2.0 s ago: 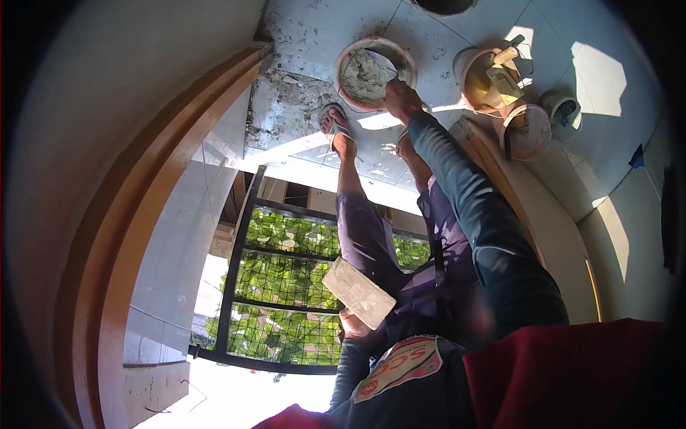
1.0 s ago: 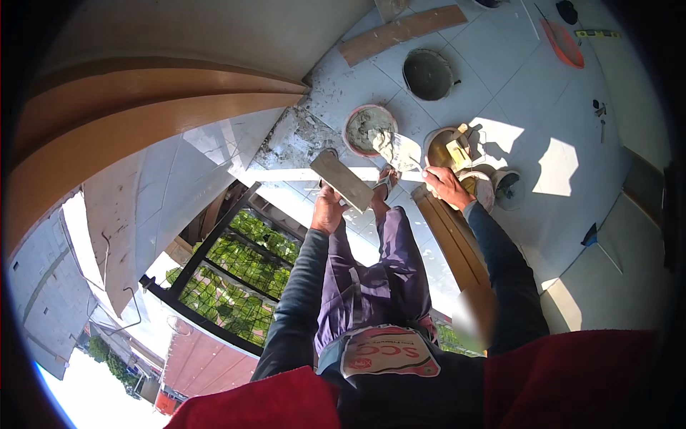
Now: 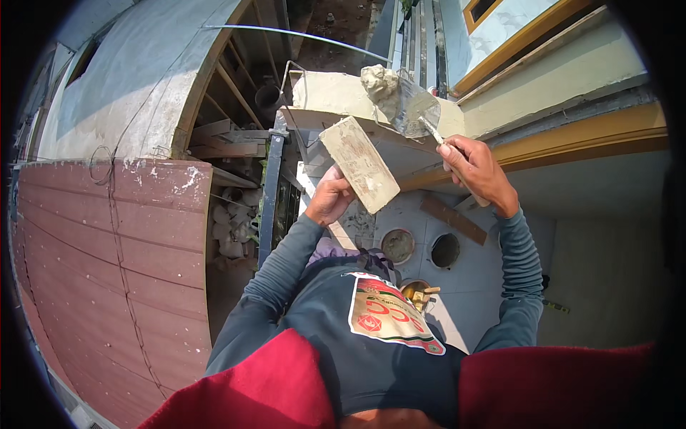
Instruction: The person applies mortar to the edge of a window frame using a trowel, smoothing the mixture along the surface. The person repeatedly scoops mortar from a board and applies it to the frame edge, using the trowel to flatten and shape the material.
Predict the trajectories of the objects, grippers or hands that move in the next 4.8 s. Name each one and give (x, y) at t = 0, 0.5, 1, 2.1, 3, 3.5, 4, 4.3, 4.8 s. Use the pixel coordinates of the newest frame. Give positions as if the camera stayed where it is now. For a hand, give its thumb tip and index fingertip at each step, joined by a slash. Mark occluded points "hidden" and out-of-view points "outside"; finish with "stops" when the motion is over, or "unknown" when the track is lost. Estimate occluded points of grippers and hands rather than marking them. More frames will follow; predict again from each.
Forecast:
steel trowel with wooden handle: (424, 122) (391, 87) (441, 59) (401, 163) (406, 172) (378, 172) (405, 146) (395, 165) (364, 139)
rectangular wooden mortar board: (359, 164) (386, 160) (458, 160) (275, 176) (273, 186) (273, 187) (269, 189) (267, 187) (263, 186)
bent metal wire clamp: (376, 112) (376, 112) (450, 114) (469, 103) stops
left hand: (355, 181)/(362, 157) (377, 170)/(383, 149) (439, 169)/(450, 149) (273, 187)/(278, 172) (266, 200)/(275, 180) (267, 202)/(277, 181) (263, 203)/(271, 183) (261, 203)/(269, 182) (257, 202)/(264, 180)
right hand: (443, 147)/(442, 153) (405, 117)/(412, 107) (456, 98)/(462, 90) (396, 192)/(402, 187) (416, 179)/(412, 194) (396, 174)/(393, 192) (412, 154)/(413, 171) (412, 167)/(407, 183) (372, 146)/(381, 159)

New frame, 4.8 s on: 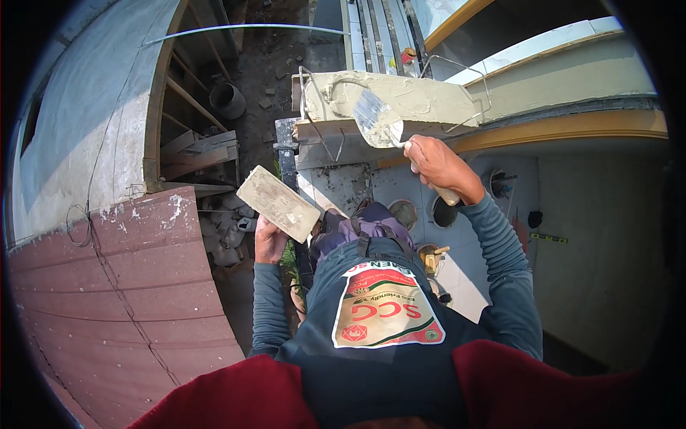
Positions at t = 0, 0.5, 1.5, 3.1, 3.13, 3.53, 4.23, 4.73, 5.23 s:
steel trowel with wooden handle: (394, 140) (451, 138) (397, 143) (474, 137) (475, 137) (498, 141) (485, 142) (461, 153) (466, 156)
rectangular wooden mortar board: (279, 204) (272, 204) (271, 205) (418, 189) (421, 188) (464, 177) (433, 143) (391, 167) (365, 176)
bent metal wire clamp: (485, 89) (485, 89) (485, 89) (485, 89) (485, 89) (479, 110) (424, 89) stops
left hand: (280, 224)/(277, 196) (271, 224)/(268, 199) (272, 225)/(267, 198) (407, 197)/(419, 178) (413, 198)/(425, 179) (447, 184)/(464, 170) (429, 157)/(430, 132) (387, 187)/(388, 155) (362, 189)/(362, 164)
right hand: (408, 149)/(413, 158) (460, 142)/(455, 156) (419, 139)/(417, 157) (496, 145)/(484, 150) (493, 142)/(483, 147) (521, 152)/(511, 158) (503, 145)/(488, 155) (470, 156)/(464, 171) (478, 162)/(476, 176)

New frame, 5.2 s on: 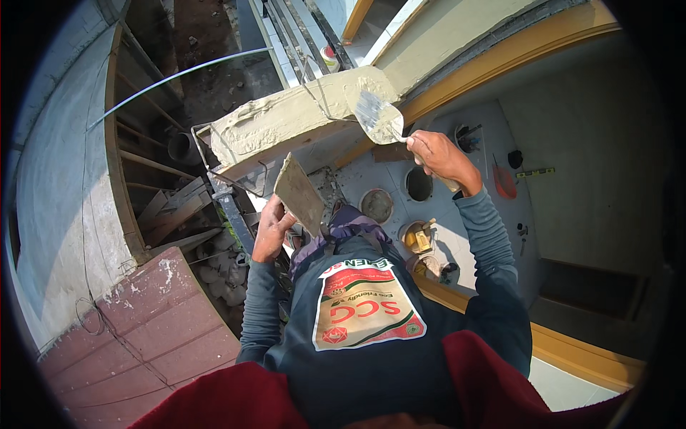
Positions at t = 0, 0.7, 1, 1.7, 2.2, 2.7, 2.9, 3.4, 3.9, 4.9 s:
steel trowel with wooden handle: (397, 136) (408, 147) (396, 133) (391, 121) (391, 127) (412, 119) (416, 108) (433, 107) (442, 100) (410, 113)
rectangular wooden mortar board: (300, 196) (284, 204) (286, 203) (286, 206) (287, 205) (283, 210) (283, 208) (278, 216) (274, 215) (278, 210)
left hand: (300, 211)/(296, 185) (284, 219)/(283, 197) (286, 218)/(284, 197) (286, 221)/(284, 200) (287, 220)/(285, 198) (282, 226)/(280, 204) (283, 224)/(281, 200) (278, 231)/(274, 208) (274, 229)/(270, 207) (278, 223)/(275, 202)
right hand: (411, 139)/(416, 152) (422, 139)/(421, 158) (407, 126)/(408, 144) (396, 120)/(404, 137) (397, 120)/(397, 139) (406, 138)/(413, 135) (406, 124)/(414, 124) (423, 125)/(424, 132) (425, 115)/(425, 121) (399, 129)/(403, 134)

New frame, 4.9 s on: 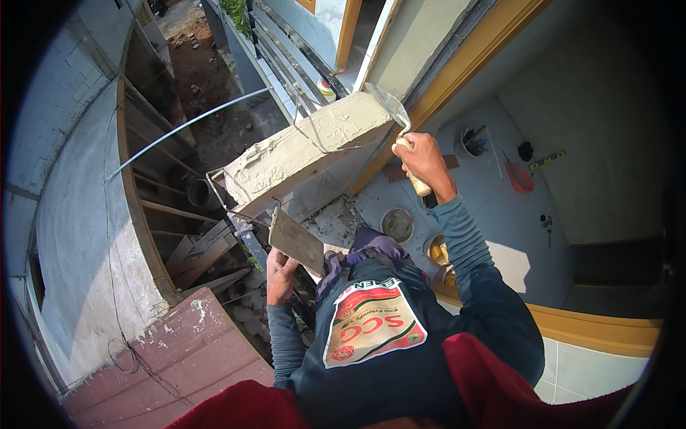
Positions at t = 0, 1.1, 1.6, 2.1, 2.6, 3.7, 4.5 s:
steel trowel with wooden handle: (404, 129) (409, 183) (406, 175) (402, 169) (412, 142) (416, 168) (411, 146)
rectangular wooden mortar board: (297, 241) (284, 132) (302, 173) (308, 181) (316, 167) (312, 146) (342, 146)
left hand: (298, 253)/(293, 235) (273, 143)/(289, 126) (291, 180)/(306, 169) (298, 192)/(310, 178) (304, 179)/(318, 162) (287, 158)/(315, 138) (321, 156)/(339, 141)
right hand: (396, 146)/(402, 151) (444, 191)/(425, 203) (408, 196)/(409, 204) (408, 187)/(407, 196) (421, 169)/(407, 171) (408, 187)/(406, 188) (402, 177)/(407, 168)

